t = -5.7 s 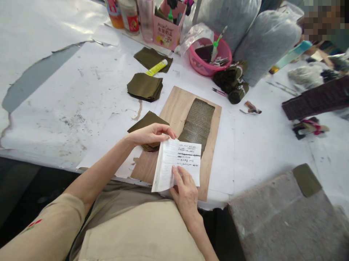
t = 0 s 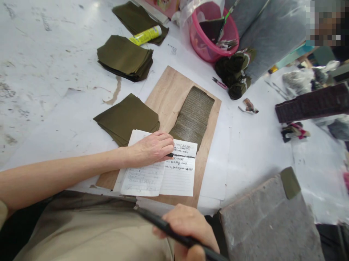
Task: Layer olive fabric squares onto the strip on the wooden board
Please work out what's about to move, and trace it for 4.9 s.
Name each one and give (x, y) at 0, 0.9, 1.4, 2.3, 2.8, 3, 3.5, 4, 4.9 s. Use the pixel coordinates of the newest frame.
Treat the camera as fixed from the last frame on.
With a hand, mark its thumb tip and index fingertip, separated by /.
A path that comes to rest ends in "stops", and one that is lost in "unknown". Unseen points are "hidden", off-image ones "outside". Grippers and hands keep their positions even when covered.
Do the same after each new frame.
black pen: (183, 237) (198, 199) (194, 191) (189, 191) (188, 191) (189, 191) stops
right hand: (184, 238)/(162, 221) (183, 182)/(184, 179) (180, 176)/(180, 178) (175, 176)/(177, 180) (175, 176)/(176, 180) (175, 177)/(177, 180) (177, 176)/(178, 180) stops

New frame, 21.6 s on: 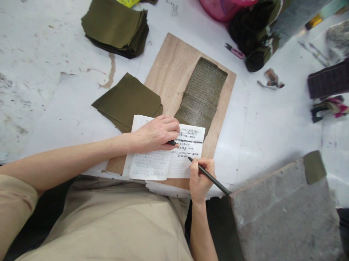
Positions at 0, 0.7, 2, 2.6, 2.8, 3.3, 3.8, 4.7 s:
left hand: (178, 145)/(171, 142) (179, 146)/(171, 141) (178, 145)/(171, 141) (178, 145)/(171, 141) (178, 145)/(171, 141) (177, 143)/(173, 141) (179, 142)/(179, 145) (184, 140)/(183, 141)

